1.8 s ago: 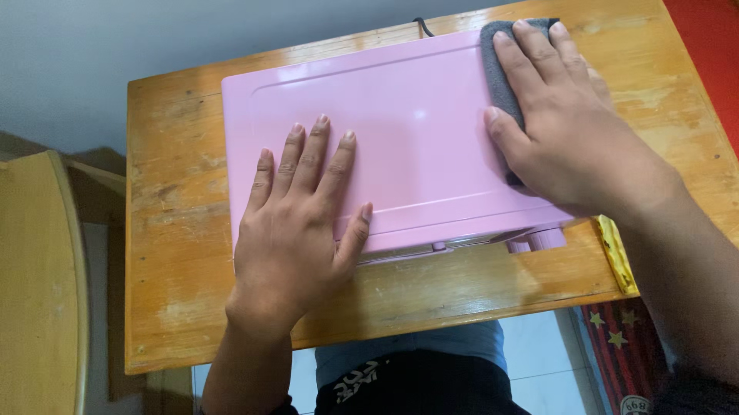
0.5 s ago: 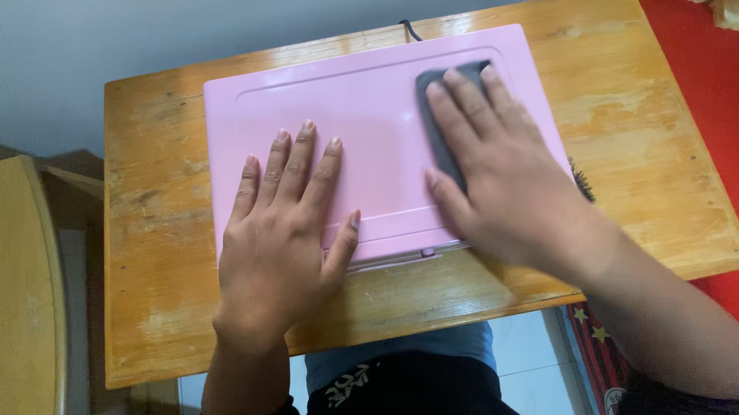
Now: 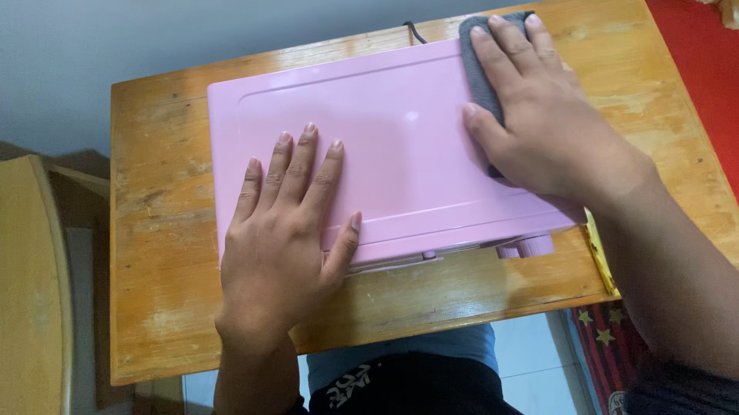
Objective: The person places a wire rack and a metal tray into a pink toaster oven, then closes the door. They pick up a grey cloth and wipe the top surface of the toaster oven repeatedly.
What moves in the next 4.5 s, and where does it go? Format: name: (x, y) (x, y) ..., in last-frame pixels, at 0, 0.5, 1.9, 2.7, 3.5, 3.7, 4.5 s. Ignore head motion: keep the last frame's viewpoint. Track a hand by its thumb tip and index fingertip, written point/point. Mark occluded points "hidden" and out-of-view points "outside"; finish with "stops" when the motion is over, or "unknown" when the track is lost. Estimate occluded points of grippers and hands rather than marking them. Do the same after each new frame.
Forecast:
grey folded cloth: (506, 92) (504, 138) (509, 98) (455, 175) (507, 135) (518, 102) (473, 207)
right hand: (468, 116)/(482, 33) (469, 163)/(474, 80) (474, 123)/(483, 46) (442, 210)/(432, 128) (483, 157)/(480, 79) (478, 128)/(491, 50) (445, 242)/(450, 155)

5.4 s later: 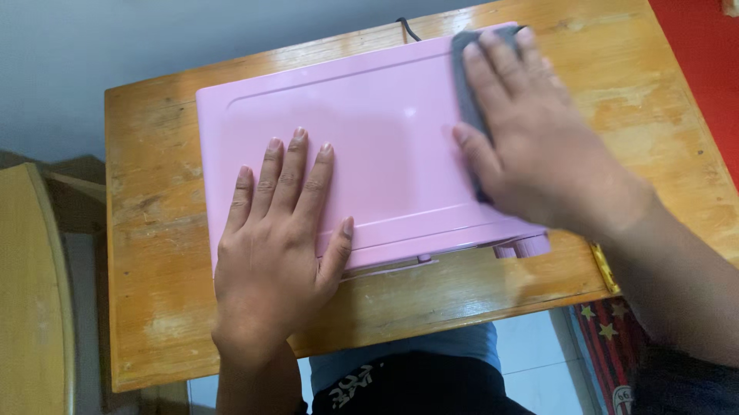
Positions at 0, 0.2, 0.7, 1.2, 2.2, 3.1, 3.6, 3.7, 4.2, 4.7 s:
grey folded cloth: (499, 110) (453, 209) (483, 177) (499, 122) (510, 126) (482, 229) (470, 210) (492, 196) (494, 210) (478, 207)
left hand: (345, 217)/(322, 147) (345, 217)/(321, 146) (346, 218)/(323, 145) (346, 221)/(321, 149) (347, 226)/(320, 153) (346, 226)/(321, 153) (391, 207)/(372, 142) (397, 208)/(375, 142) (404, 212)/(382, 139) (401, 213)/(379, 140)
right hand: (460, 135)/(475, 56) (436, 249)/(431, 163) (460, 204)/(466, 120) (469, 145)/(483, 63) (472, 141)/(493, 61) (453, 257)/(455, 162) (443, 241)/(446, 148) (462, 217)/(466, 127) (465, 235)/(472, 143) (453, 234)/(456, 141)

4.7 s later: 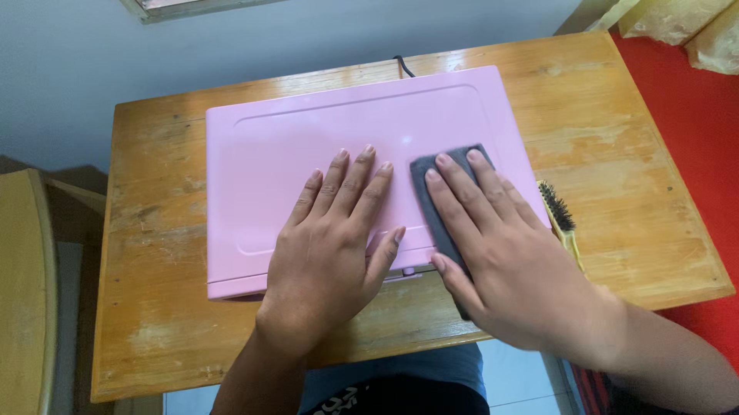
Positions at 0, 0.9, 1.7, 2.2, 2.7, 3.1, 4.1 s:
grey folded cloth: (464, 226) (488, 132) (453, 220) (456, 161) (489, 123) (495, 184) (450, 211)
right hand: (442, 249)/(446, 169) (457, 150)/(470, 80) (433, 247)/(422, 169) (431, 182)/(428, 108) (463, 139)/(468, 65) (469, 199)/(459, 122) (422, 230)/(418, 151)

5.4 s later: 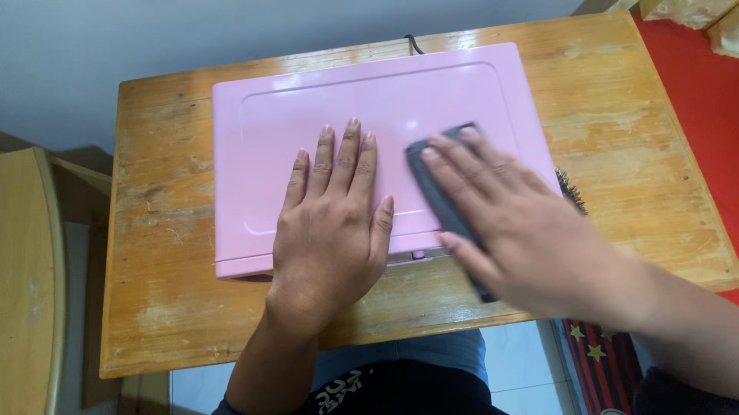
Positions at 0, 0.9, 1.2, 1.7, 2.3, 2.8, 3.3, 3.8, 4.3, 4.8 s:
grey folded cloth: (469, 207) (515, 113) (526, 179) (485, 97) (494, 106) (515, 169) (443, 210) (426, 134) (423, 178) (382, 152)
left hand: (387, 197)/(362, 137) (386, 201)/(360, 138) (384, 204)/(358, 140) (383, 205)/(368, 144) (387, 203)/(366, 139) (386, 203)/(367, 140) (384, 201)/(357, 136) (372, 197)/(351, 132) (435, 195)/(405, 125) (411, 163)/(391, 99)
right hand: (439, 221)/(436, 137) (500, 124)/(507, 49) (515, 190)/(523, 114) (459, 109)/(464, 34) (469, 122)/(473, 48) (489, 179)/(484, 107) (420, 236)/(397, 156) (394, 146)/(401, 71) (487, 158)/(482, 114) (492, 167)/(491, 119)

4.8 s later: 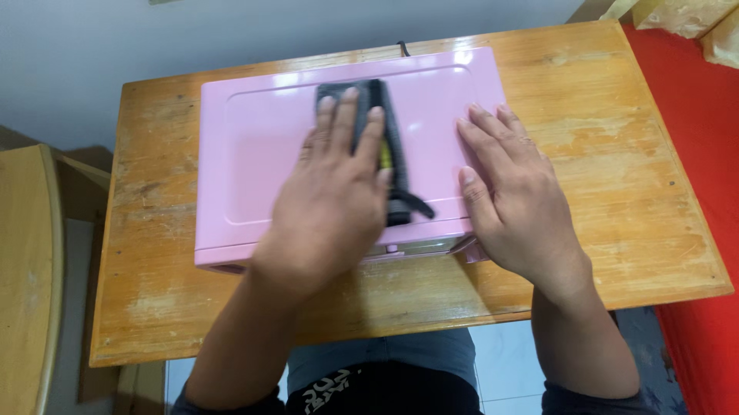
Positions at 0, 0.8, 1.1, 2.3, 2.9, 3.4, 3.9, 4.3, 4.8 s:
grey folded cloth: (360, 152) (318, 128) (379, 158) (364, 133) (395, 130) (360, 109) (330, 103) (349, 139) (378, 190)
left hand: (387, 163)/(369, 103) (357, 143)/(336, 78) (402, 189)/(396, 119) (391, 161)/(376, 94) (420, 165)/(412, 95) (397, 140)/(380, 72) (353, 129)/(367, 71) (362, 172)/(392, 116) (368, 230)/(415, 175)
right hand: (463, 167)/(463, 121) (462, 177)/(468, 125) (463, 178)/(468, 125) (460, 176)/(465, 132) (463, 178)/(467, 137) (466, 183)/(466, 138) stops

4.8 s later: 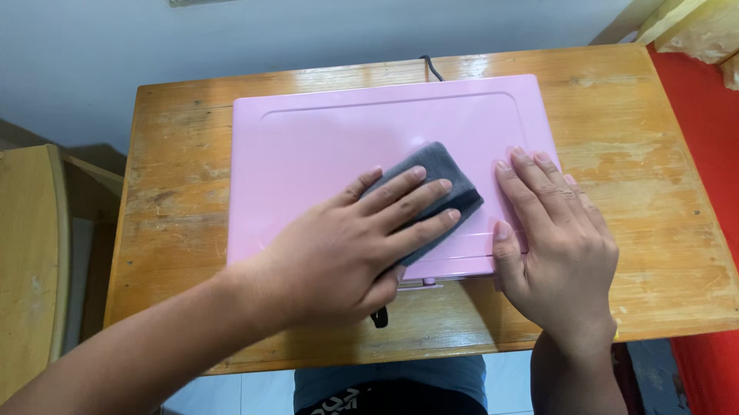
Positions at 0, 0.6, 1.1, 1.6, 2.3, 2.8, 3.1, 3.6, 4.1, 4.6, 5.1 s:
grey folded cloth: (404, 213) (407, 236) (399, 219) (304, 171) (320, 195) (322, 224) (375, 224) (278, 193) (330, 220) (395, 213) (351, 218)
left hand: (392, 255)/(444, 200) (390, 288)/(444, 228) (403, 267)/(433, 194) (339, 209)/(348, 140) (351, 226)/(354, 157) (344, 260)/(354, 195) (387, 263)/(399, 196) (311, 213)/(301, 155) (358, 244)/(354, 181) (414, 249)/(420, 181) (375, 249)/(376, 182)
right hand: (501, 214)/(502, 165) (502, 217)/(503, 166) (502, 217)/(501, 167) (501, 216)/(502, 169) (501, 217)/(503, 169) (501, 217)/(505, 170) (502, 218)/(504, 171) (503, 219)/(504, 171) (499, 223)/(500, 176) (449, 240)/(453, 193) (448, 243)/(448, 199)

